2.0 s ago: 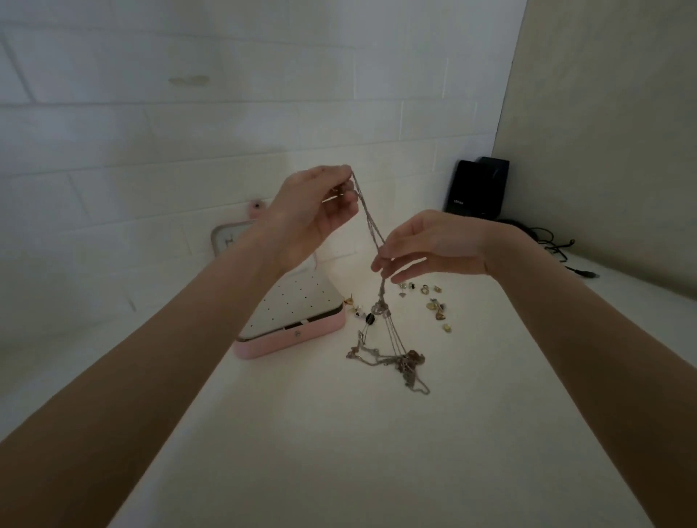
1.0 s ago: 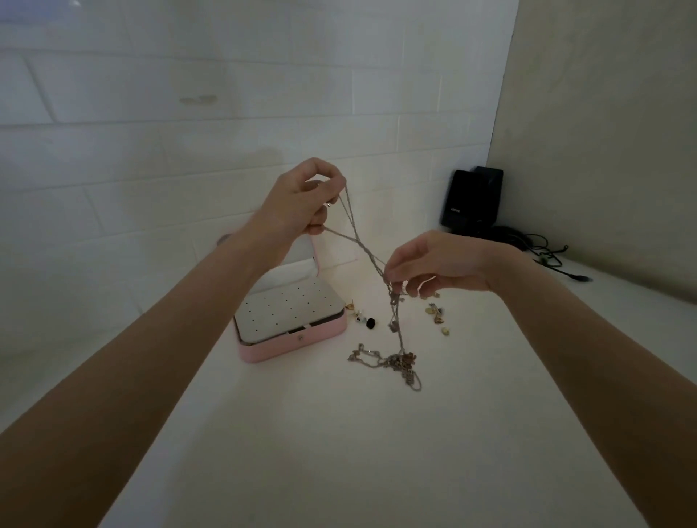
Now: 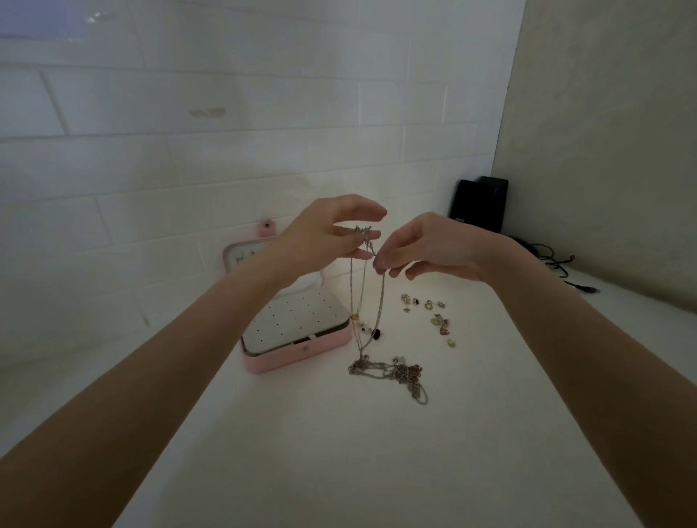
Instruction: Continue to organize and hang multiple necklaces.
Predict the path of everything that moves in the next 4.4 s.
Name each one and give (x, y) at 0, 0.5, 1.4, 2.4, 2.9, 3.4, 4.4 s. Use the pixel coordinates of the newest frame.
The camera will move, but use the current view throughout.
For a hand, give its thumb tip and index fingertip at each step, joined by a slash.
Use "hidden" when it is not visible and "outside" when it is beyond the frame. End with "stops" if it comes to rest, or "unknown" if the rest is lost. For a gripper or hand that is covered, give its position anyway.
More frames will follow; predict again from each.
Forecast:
silver chain necklace with pendant: (367, 278) (353, 236) (363, 209) (391, 212) (403, 236) (394, 273) (408, 249)
tangled bunch of chain necklaces: (399, 373) (399, 373) (399, 373) (365, 375) stops
left hand: (365, 235)/(385, 217) (351, 165)/(351, 149) (363, 278)/(375, 282) (340, 291)/(340, 299) (341, 295)/(351, 303) (350, 272)/(354, 282) (355, 321)/(347, 338)
right hand: (376, 265)/(371, 267) (351, 178)/(345, 178) (368, 114)/(365, 121) (437, 134)/(444, 139) (447, 163)/(450, 164) (404, 195)/(412, 201) (448, 151)/(450, 156)

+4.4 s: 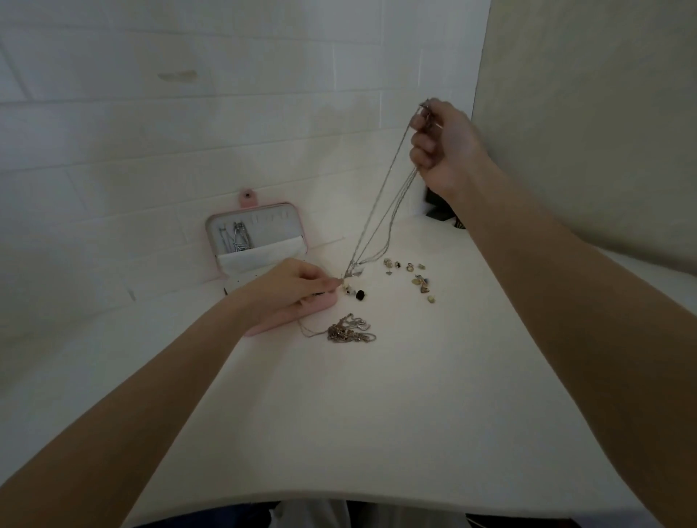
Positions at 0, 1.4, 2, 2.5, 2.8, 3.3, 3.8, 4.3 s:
silver chain necklace with pendant: (387, 207) (380, 224) (335, 203) (355, 181) (384, 173) (378, 165) (362, 225) (359, 238)
left hand: (339, 280)/(332, 296) (341, 275)/(343, 277) (336, 189)/(348, 194) (289, 233)/(299, 238) (271, 213)/(278, 220) (256, 195)/(263, 201) (272, 169)/(270, 173) (360, 213)/(356, 216)
right hand: (422, 110)/(423, 113) (353, 148)/(358, 159) (348, 122)/(354, 136) (414, 122)/(414, 131) (408, 146)/(414, 153) (395, 133)/(395, 145) (372, 208)/(370, 216) (355, 205)/(356, 215)

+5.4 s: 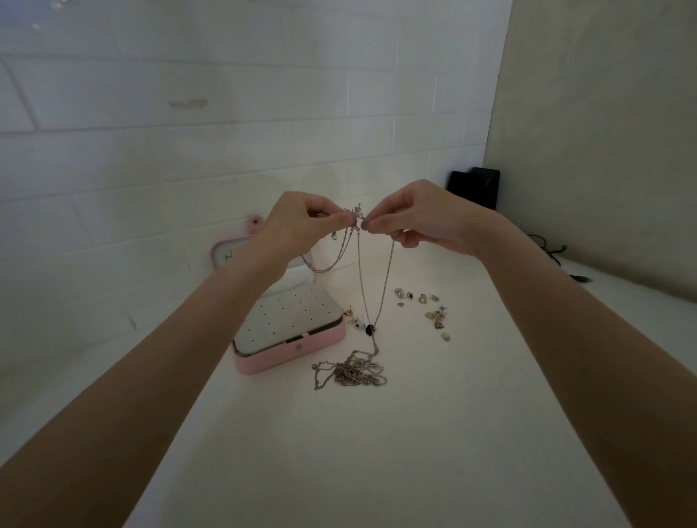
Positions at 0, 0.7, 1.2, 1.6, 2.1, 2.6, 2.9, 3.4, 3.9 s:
silver chain necklace with pendant: (362, 253) (360, 254) (363, 248) (368, 253) (418, 346) (424, 389) (419, 382) (414, 379) (422, 369)
left hand: (356, 212)/(353, 221) (357, 223)/(357, 231) (345, 223)/(359, 235) (344, 236)/(361, 250) (357, 267)/(375, 261) (394, 326)/(414, 334) (381, 321)/(398, 325) (391, 314)/(390, 313) (377, 335)/(379, 335)
right hand: (366, 229)/(364, 231) (361, 228)/(360, 238) (368, 217)/(363, 225) (372, 199)/(367, 208) (450, 332)/(448, 339) (418, 336)/(402, 328) (400, 321)/(397, 320) (391, 290)/(390, 284) (396, 308)/(391, 304)

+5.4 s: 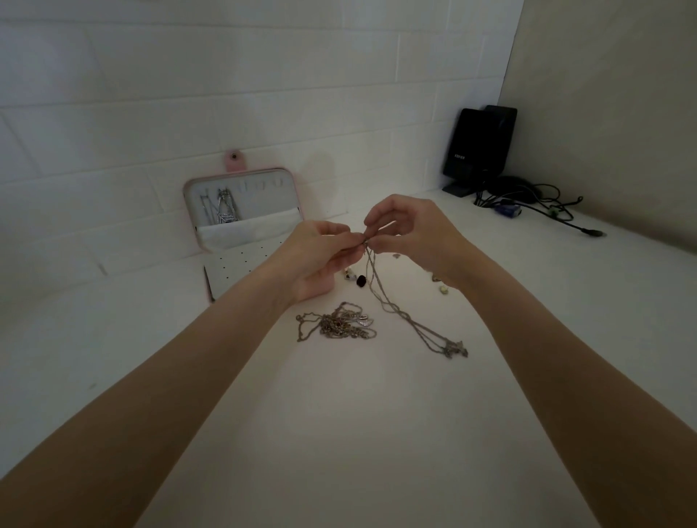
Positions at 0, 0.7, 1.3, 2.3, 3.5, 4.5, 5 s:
silver chain necklace with pendant: (401, 311) (401, 313) (402, 316) (398, 311) (397, 312) (384, 116) (392, 149)
left hand: (364, 239)/(354, 234) (368, 239)/(371, 241) (366, 246)/(365, 245) (357, 230)/(360, 226) (364, 226)/(372, 225) (390, 153)/(419, 161) (314, 190)/(334, 187)
right hand: (370, 247)/(368, 225) (371, 241)/(367, 223) (367, 243)/(365, 234) (375, 228)/(368, 227) (376, 220)/(370, 218) outside (461, 60)/(463, 30)

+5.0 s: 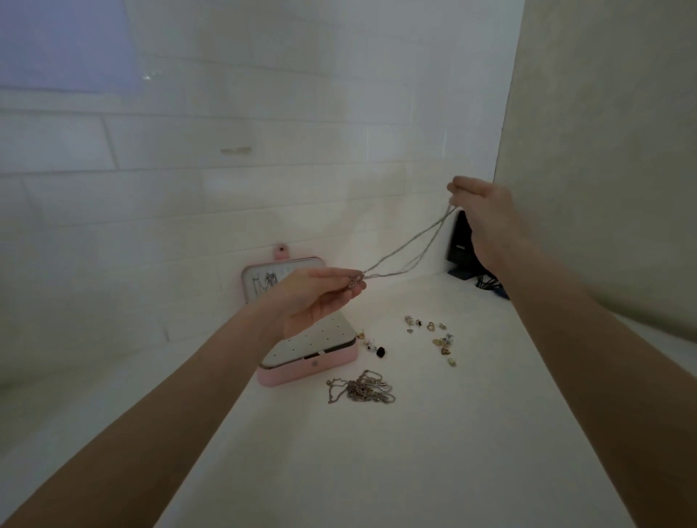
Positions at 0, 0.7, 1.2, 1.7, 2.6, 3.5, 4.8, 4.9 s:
silver chain necklace with pendant: (405, 253) (354, 307) (327, 265) (291, 254) (288, 277) (287, 277) (292, 280) (292, 281)
left hand: (350, 281)/(364, 279) (349, 256)/(362, 260) (282, 253)/(286, 251) (280, 275)/(279, 273) (288, 270)/(290, 267) (277, 266)/(271, 278) (289, 302)/(289, 303) (279, 287)/(283, 283)
right hand: (451, 198)/(451, 178) (362, 249)/(343, 262) (318, 253)/(318, 261) (283, 242)/(287, 240) (281, 270)/(281, 269) (287, 260)/(293, 264) (304, 271)/(305, 272) (299, 272)/(302, 275)

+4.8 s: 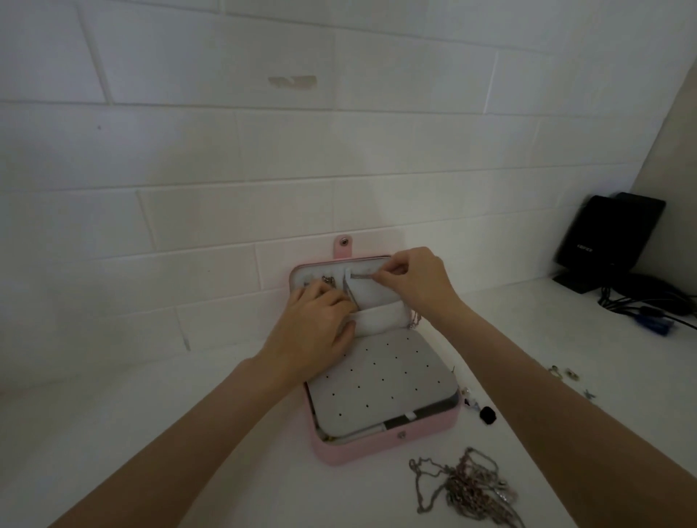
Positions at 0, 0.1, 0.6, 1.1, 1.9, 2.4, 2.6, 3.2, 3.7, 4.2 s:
silver chain necklace with pendant: (355, 283) (356, 286) (362, 300) (348, 288) (351, 289) (359, 291) (367, 290) (352, 293) (351, 294) (354, 300)
left hand: (352, 319)/(350, 317) (340, 295)/(344, 289) (355, 311)/(353, 299) (333, 276)/(325, 282) (334, 286)/(327, 282) (350, 307)/(345, 302) (352, 315)/(349, 304) (344, 312)/(346, 310) (342, 313)/(346, 315) (427, 352)/(434, 346)
right hand: (373, 272)/(375, 274) (367, 274)/(369, 278) (357, 296)/(360, 298) (342, 260)/(350, 264) (355, 270)/(368, 277) (376, 311)/(383, 312) (403, 308)/(407, 302) (364, 284)/(363, 281) (370, 304)/(354, 305) (431, 339)/(429, 349)

